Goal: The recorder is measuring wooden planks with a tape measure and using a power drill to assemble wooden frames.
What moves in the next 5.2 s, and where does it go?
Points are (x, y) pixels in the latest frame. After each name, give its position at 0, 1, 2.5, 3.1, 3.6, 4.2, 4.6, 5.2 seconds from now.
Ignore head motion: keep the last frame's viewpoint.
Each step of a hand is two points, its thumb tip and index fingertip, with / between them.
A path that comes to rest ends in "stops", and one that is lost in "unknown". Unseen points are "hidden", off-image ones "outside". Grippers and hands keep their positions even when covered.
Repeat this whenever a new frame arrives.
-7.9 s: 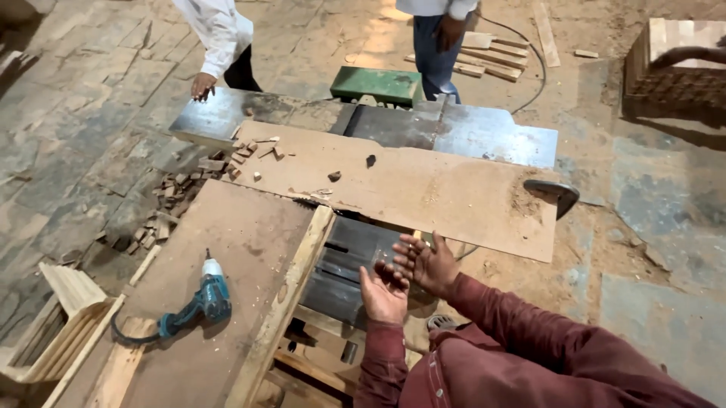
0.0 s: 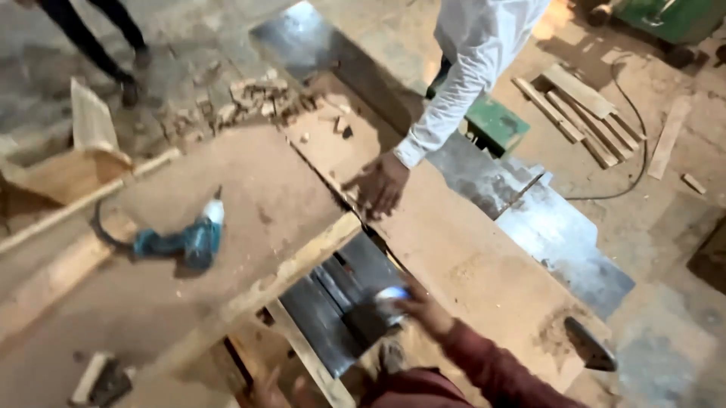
blue tape measure: (391, 296) outside outside outside outside outside outside outside
left hand: (320, 397)/(297, 367) outside/(361, 404) outside outside outside outside outside (246, 399)/(242, 404)
right hand: (398, 303)/(399, 274) outside/(361, 405) (468, 321)/(456, 315) (441, 300)/(435, 299) (428, 285)/(423, 287) (411, 277)/(406, 281) (408, 274)/(405, 281) (443, 259)/(437, 257)

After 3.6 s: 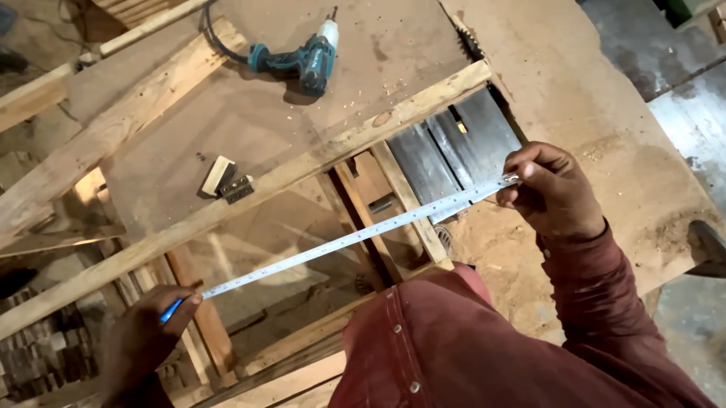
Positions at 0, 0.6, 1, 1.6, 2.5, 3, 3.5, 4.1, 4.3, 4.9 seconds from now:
blue tape measure: (171, 311) (171, 340) (174, 340) (256, 214) (284, 177) (269, 207) (13, 397) (39, 396) (41, 388) (47, 379)
small wooden block with hinge: (218, 177) (218, 177) (218, 177) (218, 177) (218, 177) (218, 177) (218, 177) (218, 177) (218, 177) (268, 189)
left hand: (193, 300)/(191, 296) (197, 325)/(194, 319) (200, 325)/(198, 321) (274, 211)/(268, 213) (297, 172)/(289, 172) (270, 206)/(259, 206) (48, 383)/(34, 385) (58, 382)/(53, 382) (59, 371)/(53, 370) (63, 366)/(53, 364)
right hand: (527, 166)/(517, 166) (505, 150)/(496, 152) (503, 145)/(493, 152) (534, 140)/(526, 135) (443, 113)/(442, 106) (403, 102)/(405, 104) (448, 94)/(449, 94) (418, 114)/(414, 102) (325, 170)/(316, 152) (280, 184)/(283, 173)

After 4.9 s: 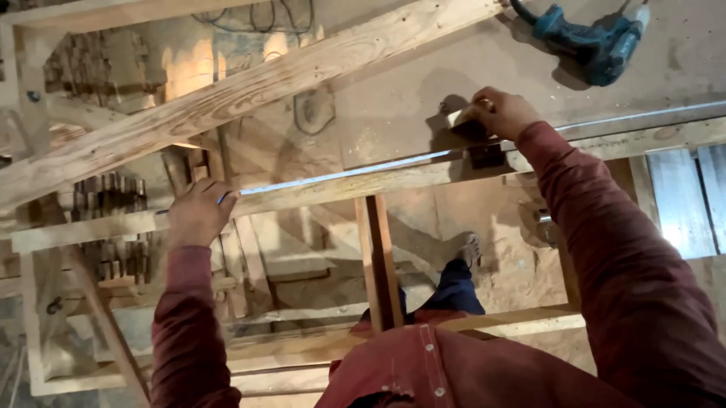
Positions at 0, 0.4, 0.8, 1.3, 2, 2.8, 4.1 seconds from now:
blue tape measure: (223, 198) (230, 196) (231, 187) (243, 192) (312, 181) (315, 184) (283, 186)
small wooden block with hinge: (466, 118) (565, 103) stops
left hand: (237, 194)/(229, 188) (243, 192)/(237, 188) (248, 189)/(238, 185) (257, 192)/(251, 190) (325, 182)/(317, 182) (326, 184)/(321, 184) (296, 185)/(292, 186)
right hand: (469, 115)/(473, 104) (445, 143)/(448, 125) (419, 166)/(423, 161) (431, 162)/(432, 149) (445, 183)/(445, 167) (441, 169)/(439, 163) (439, 166)/(441, 164)

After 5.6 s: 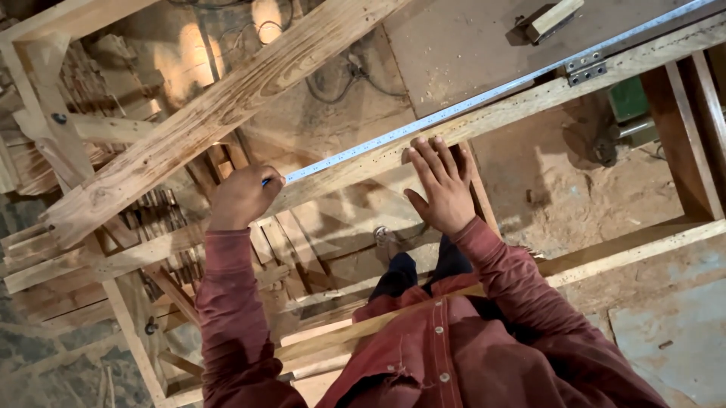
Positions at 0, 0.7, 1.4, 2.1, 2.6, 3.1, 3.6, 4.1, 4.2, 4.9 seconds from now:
blue tape measure: (268, 181) (269, 181) (274, 172) (274, 170) (274, 178) (274, 164) (276, 170) (276, 168) (277, 167) (282, 163)
small wooden block with hinge: (552, 19) (552, 19) (612, 77) (605, 60) (553, 40) (572, 30) (477, 113) (479, 118) (475, 117) (463, 120)
left hand: (279, 181)/(281, 182) (282, 179)/(282, 180) (288, 171)/(285, 171) (288, 168)/(287, 168) (288, 174)/(288, 178) (290, 163)/(288, 164) (291, 167)/(290, 169) (291, 166)/(289, 167) (292, 166)/(290, 166) (295, 161)/(291, 161)
right hand: (407, 191)/(412, 149) (408, 192)/(413, 150) (567, 94)/(628, 71) (586, 75)/(617, 56) (557, 57)/(576, 16) (540, 50)/(558, 18) (459, 130)/(482, 98) (456, 138)/(482, 104) (457, 135)/(487, 100) (454, 134)/(469, 104)

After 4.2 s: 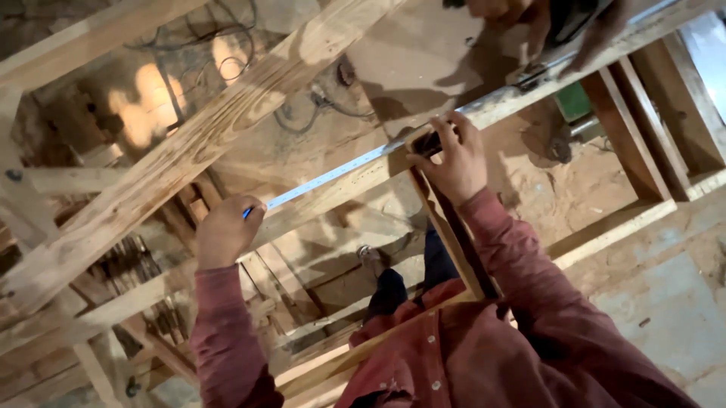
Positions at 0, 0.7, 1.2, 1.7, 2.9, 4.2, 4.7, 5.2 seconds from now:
blue tape measure: (247, 212) (252, 207) (248, 203) (243, 208) (254, 203) (268, 218) (271, 218) (284, 212)
small wooden block with hinge: (428, 139) (418, 144) (403, 151) (403, 147) (414, 144) (407, 151) stops
left hand: (262, 209)/(261, 209) (265, 204)/(261, 204) (265, 198)/(259, 198) (261, 203)/(256, 204) (272, 200)/(268, 200) (280, 214)/(278, 215) (277, 215)/(277, 217) (294, 208)/(290, 209)
right hand: (415, 158)/(436, 123) (412, 157)/(420, 129) (404, 169)/(405, 136) (400, 166)/(413, 124) (407, 158)/(417, 121) (405, 162)/(409, 135) stops

